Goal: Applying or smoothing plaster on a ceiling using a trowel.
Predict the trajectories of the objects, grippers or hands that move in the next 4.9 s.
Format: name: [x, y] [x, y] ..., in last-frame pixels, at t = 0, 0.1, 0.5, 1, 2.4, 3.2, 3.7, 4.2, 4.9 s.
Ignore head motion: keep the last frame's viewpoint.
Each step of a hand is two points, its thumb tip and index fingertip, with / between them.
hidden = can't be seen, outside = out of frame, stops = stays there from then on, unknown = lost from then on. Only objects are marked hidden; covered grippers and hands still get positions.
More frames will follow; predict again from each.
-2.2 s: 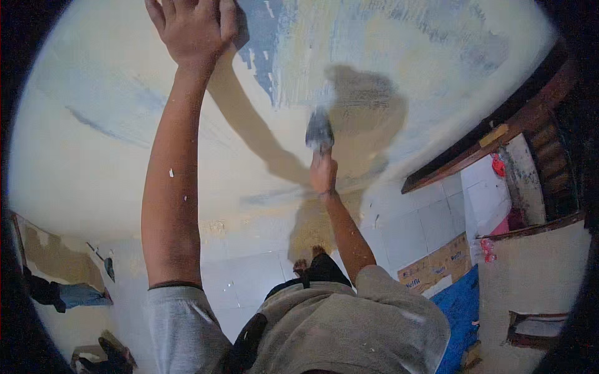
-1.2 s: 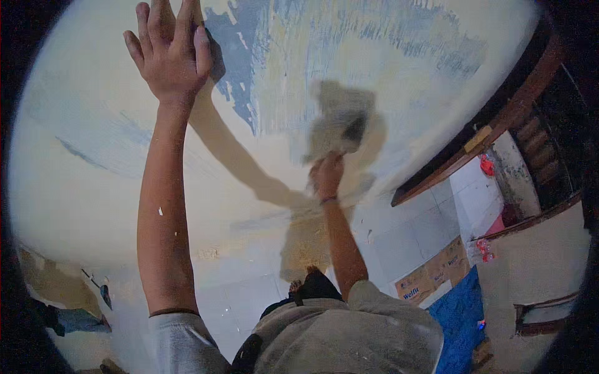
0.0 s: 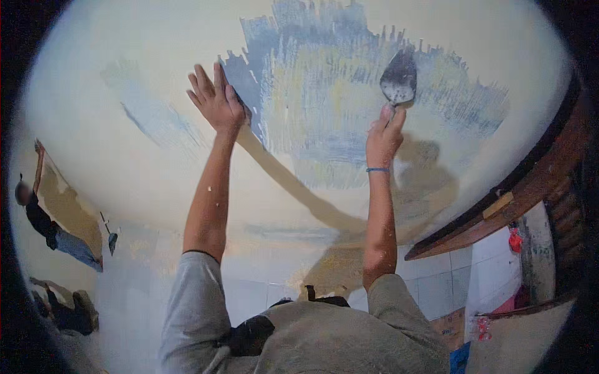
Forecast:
pointed metal trowel: [398, 83] [382, 117] [387, 84] [386, 90] [408, 135] [407, 92] [412, 83] [414, 83] [409, 90]
left hand: [232, 85]/[222, 63] [241, 100]/[224, 81] [276, 85]/[258, 64] [295, 78]/[290, 52] [292, 91]/[286, 64] stops
right hand: [376, 116]/[388, 114] [371, 142]/[382, 140] [374, 130]/[385, 121] [381, 133]/[389, 133] [398, 161]/[408, 152] [401, 127]/[408, 125] [405, 129]/[414, 130] [411, 129]/[416, 133] [404, 132]/[411, 127]

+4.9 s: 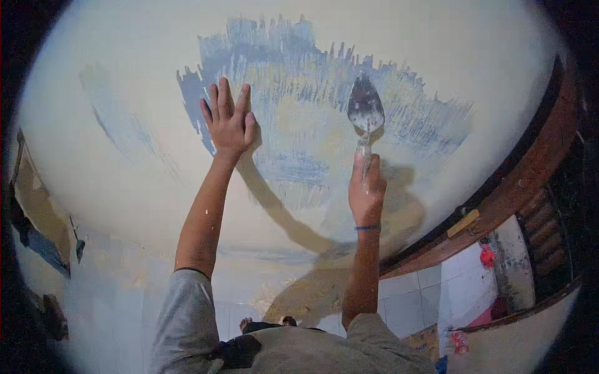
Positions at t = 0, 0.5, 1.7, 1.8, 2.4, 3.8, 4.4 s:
pointed metal trowel: [366, 111] [361, 100] [359, 111] [360, 108] [359, 94] [345, 100] [343, 100]
right hand: [358, 154]/[367, 149] [351, 147]/[363, 144] [351, 149]/[364, 143] [351, 151]/[364, 145] [350, 146]/[362, 143] [337, 147]/[349, 148] [335, 147]/[346, 152]

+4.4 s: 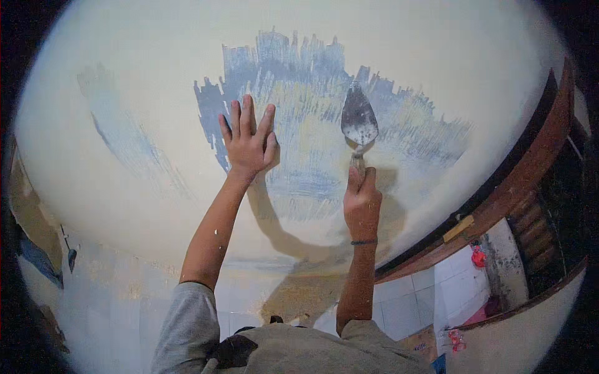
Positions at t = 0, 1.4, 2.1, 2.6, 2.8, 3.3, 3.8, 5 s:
pointed metal trowel: [359, 122] [377, 75] [343, 141] [350, 110] [340, 126] [361, 88] [356, 119] [353, 115]
right hand: [352, 166]/[361, 170] [355, 132]/[363, 139] [333, 176]/[344, 174] [333, 161]/[343, 162] [332, 164]/[341, 166] [340, 145]/[349, 153] [346, 162]/[354, 170] [338, 160]/[348, 168]

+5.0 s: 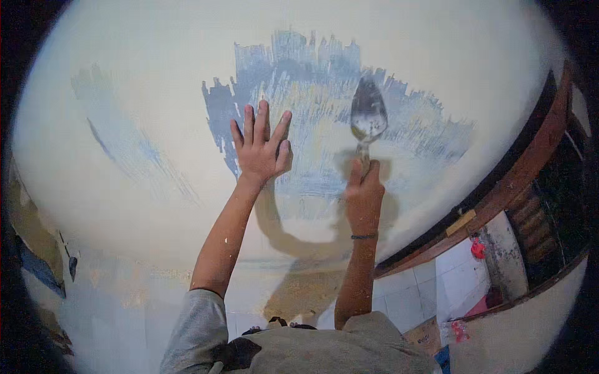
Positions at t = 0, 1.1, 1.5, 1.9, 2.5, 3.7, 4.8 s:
pointed metal trowel: [368, 116] [358, 88] [360, 96] [365, 86] [358, 87] [336, 88] [334, 106]
right hand: [353, 161]/[362, 169] [348, 141]/[358, 151] [351, 140]/[359, 149] [353, 141]/[361, 154] [349, 141]/[360, 152] [328, 141]/[346, 148] [320, 156]/[336, 159]

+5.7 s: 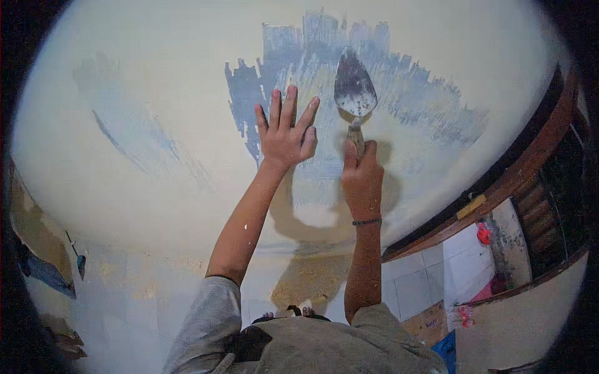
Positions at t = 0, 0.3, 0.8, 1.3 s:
pointed metal trowel: [355, 92] [350, 97] [335, 183] [351, 118]
right hand: [348, 142]/[359, 147] [344, 143]/[357, 149] [328, 210]/[338, 204] [342, 161]/[350, 157]

